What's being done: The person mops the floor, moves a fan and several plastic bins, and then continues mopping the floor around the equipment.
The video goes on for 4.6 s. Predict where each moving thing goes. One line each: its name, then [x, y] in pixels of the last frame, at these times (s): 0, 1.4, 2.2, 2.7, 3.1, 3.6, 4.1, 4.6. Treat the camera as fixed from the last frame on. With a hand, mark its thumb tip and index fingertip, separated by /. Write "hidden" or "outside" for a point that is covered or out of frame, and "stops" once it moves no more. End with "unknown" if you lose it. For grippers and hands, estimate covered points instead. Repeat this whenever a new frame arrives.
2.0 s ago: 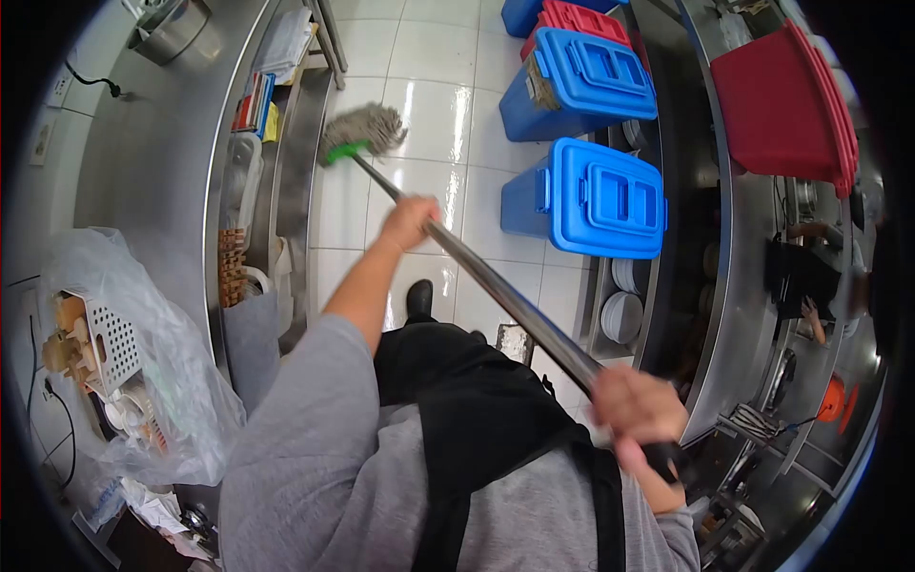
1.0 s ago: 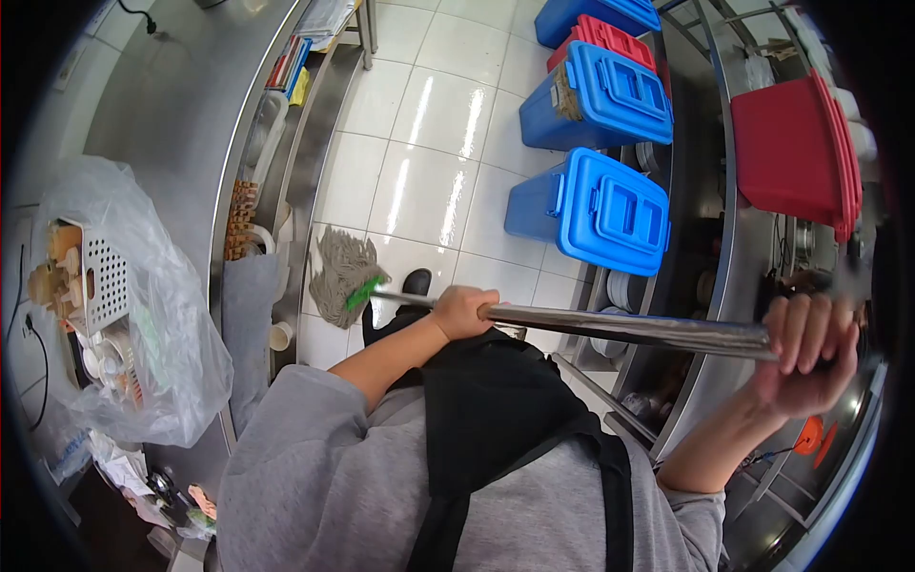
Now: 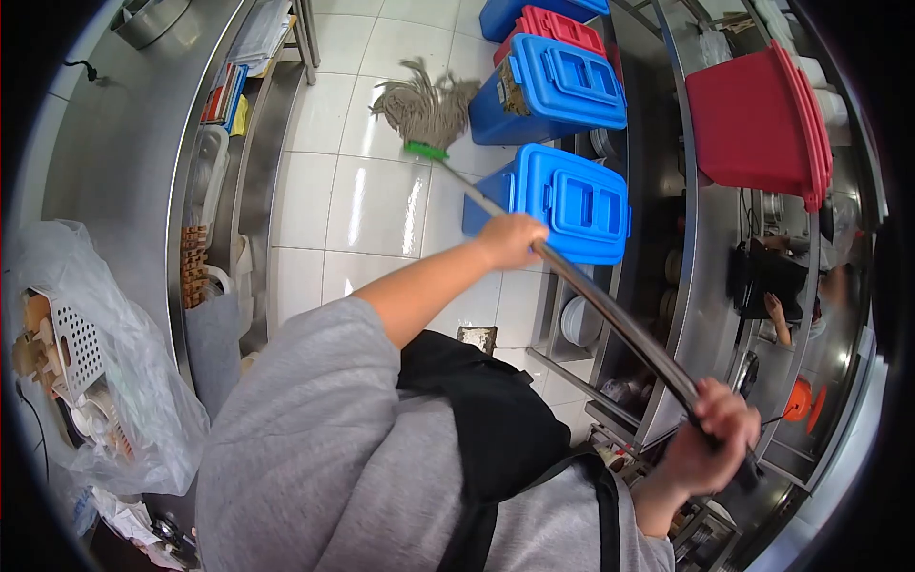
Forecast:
string mop with metal handle: [500, 214] [446, 514] [500, 490] outside outside outside [432, 348] [521, 390]
left hand: [538, 253]/[535, 241] [449, 442]/[440, 450] [547, 419]/[534, 418] [415, 520]/[410, 520] [390, 538]/[390, 542] [422, 507]/[411, 511] [459, 322]/[450, 307] [542, 326]/[521, 331]
right hand: [744, 426]/[722, 430] [620, 564]/[627, 544] outside outside outside outside [521, 443]/[524, 448] [698, 520]/[690, 500]

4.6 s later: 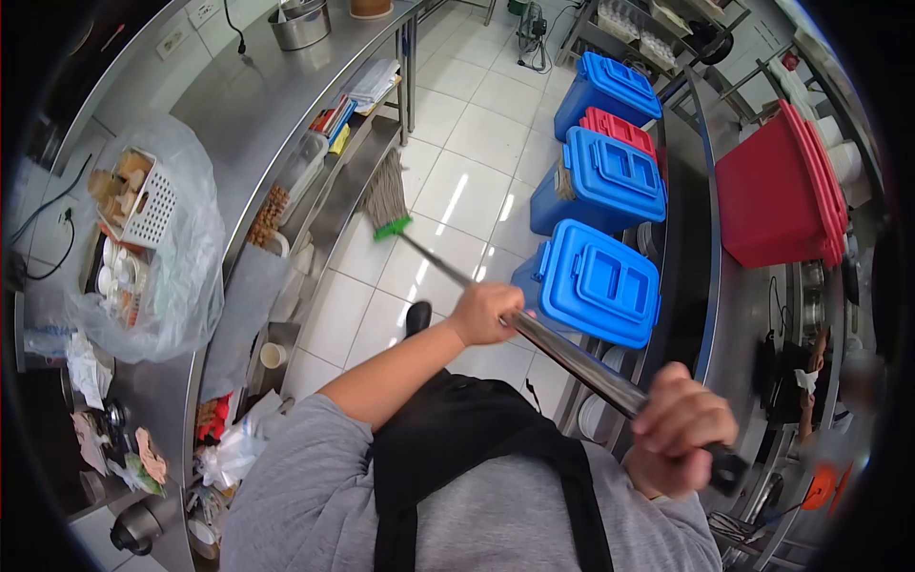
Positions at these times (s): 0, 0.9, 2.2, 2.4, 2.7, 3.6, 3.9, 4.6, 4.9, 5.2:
string mop with metal handle: [479, 293] [547, 134] [614, 84] [608, 94] [613, 66] [617, 15] [617, 2] [593, 32] stops
left hand: [527, 306]/[506, 304] [554, 108]/[554, 99] outside outside outside unknown
right hand: [676, 455]/[664, 442] [577, 8]/[580, 19] [640, 9]/[634, 12] [633, 22]/[627, 26] outside/[628, 0] unknown

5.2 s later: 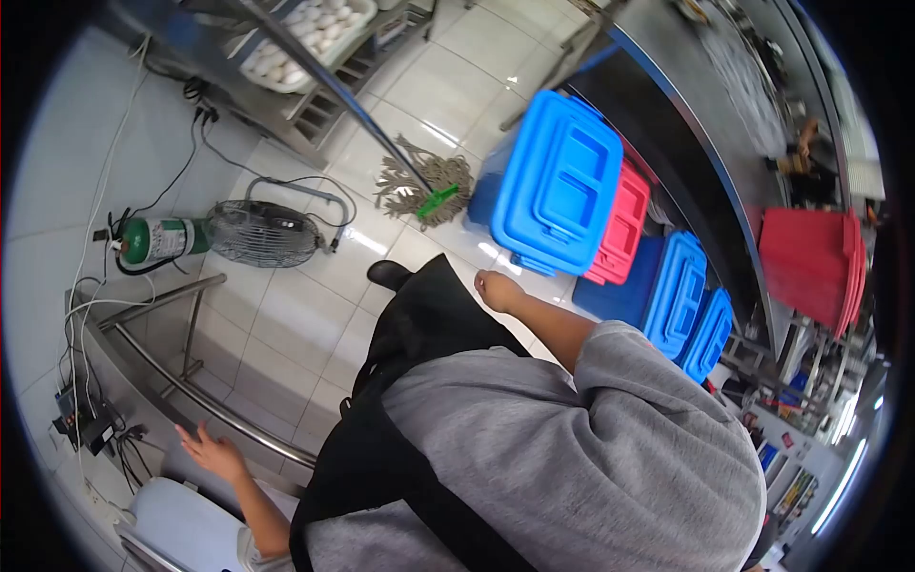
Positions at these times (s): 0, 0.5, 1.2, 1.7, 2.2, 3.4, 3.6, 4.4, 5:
small red lidded bin: [619, 225] [619, 225] [615, 220] [607, 235] [586, 277] [508, 329] [462, 340] [264, 374] [229, 376]
left hand: [215, 441]/[201, 419] [354, 445]/[343, 427] [590, 307]/[586, 295] [569, 251]/[553, 249] [541, 293]/[538, 303] [450, 380]/[460, 379] [399, 386]/[403, 384] [284, 383]/[265, 380] [238, 392]/[217, 384]
right hand: [480, 288]/[481, 286] [593, 318]/[594, 319] [620, 260]/[621, 246] [617, 274]/[612, 265] [590, 320]/[587, 313] [577, 311]/[564, 311] [534, 332]/[521, 331] [429, 378]/[430, 375] [419, 348]/[422, 346]

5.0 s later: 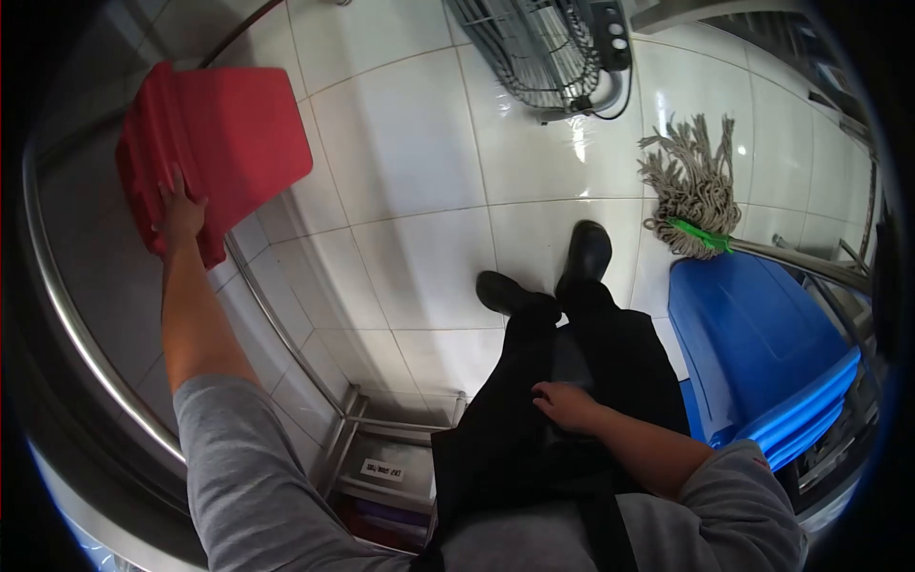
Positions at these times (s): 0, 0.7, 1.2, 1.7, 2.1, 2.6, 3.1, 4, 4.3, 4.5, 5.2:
small red lidded bin: [207, 154] [204, 143] [136, 162] stops
large red lidded bin: outside outside outside outside outside outside outside outside hidden hidden [535, 380]
left hand: [201, 194]/[176, 160] [188, 168]/[166, 152] [662, 411]/[675, 384] [425, 505]/[439, 472] [612, 507]/[666, 477] unknown
right hand: [537, 398]/[536, 387] [522, 389]/[522, 378] [517, 402]/[512, 391] [636, 492]/[645, 471] unknown

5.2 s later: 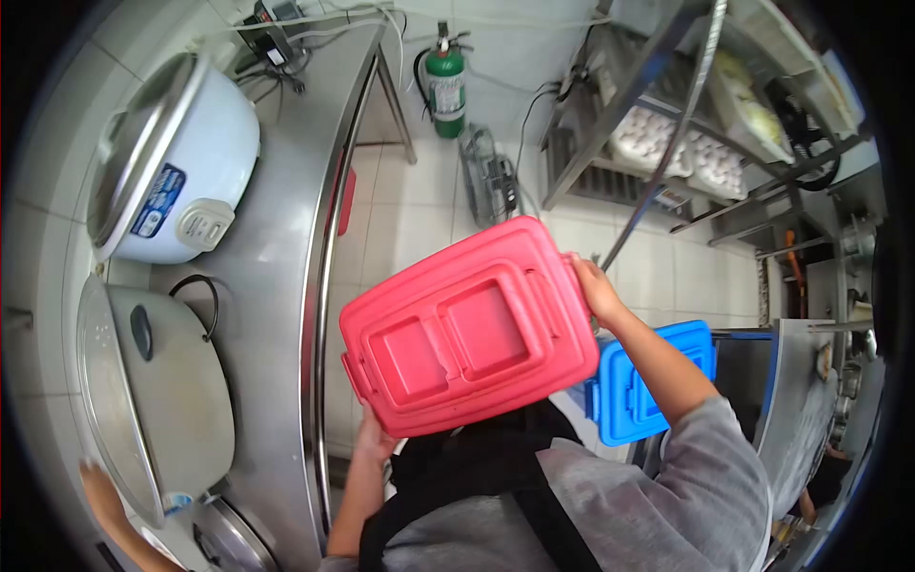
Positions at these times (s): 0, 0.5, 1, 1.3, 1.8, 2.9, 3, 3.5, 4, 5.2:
large red lidded bin: [469, 329] [402, 342] [357, 231] [361, 194] [375, 197] [363, 192] stops
metal floor fan: [490, 180] [490, 180] [490, 180] [490, 180] [463, 186] [484, 187] stops
left hand: [362, 392]/[394, 389] [374, 372]/[400, 364] [359, 241]/[371, 246] [367, 201]/[371, 208] [404, 191]/[397, 199] [397, 179]/[383, 163] [397, 179]/[383, 163] [399, 178]/[385, 161] [398, 178]/[384, 163] [402, 218]/[389, 196]
right hand: [575, 254]/[564, 264] [400, 237]/[413, 240] [492, 136]/[504, 132] [501, 140]/[507, 139] [473, 149]/[474, 158] [485, 138]/[490, 143] [486, 137]/[490, 141] [486, 138]/[497, 144] [481, 142]/[497, 145] [537, 275]/[541, 257]

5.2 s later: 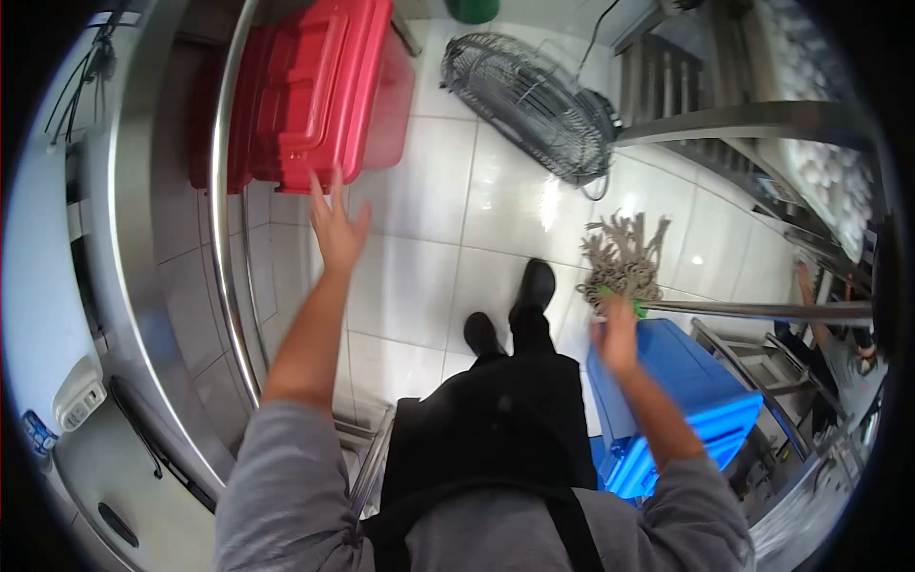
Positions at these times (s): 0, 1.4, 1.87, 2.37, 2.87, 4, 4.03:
string mop with metal handle: [722, 309] [662, 476] [412, 437] [537, 445] [612, 485] [675, 484] [691, 480]
left hand: [373, 205]/[342, 170] [667, 536]/[671, 529] [413, 413]/[398, 420] [568, 492]/[550, 491] [627, 533]/[622, 526] [692, 532]/[696, 521] [704, 531]/[712, 517]

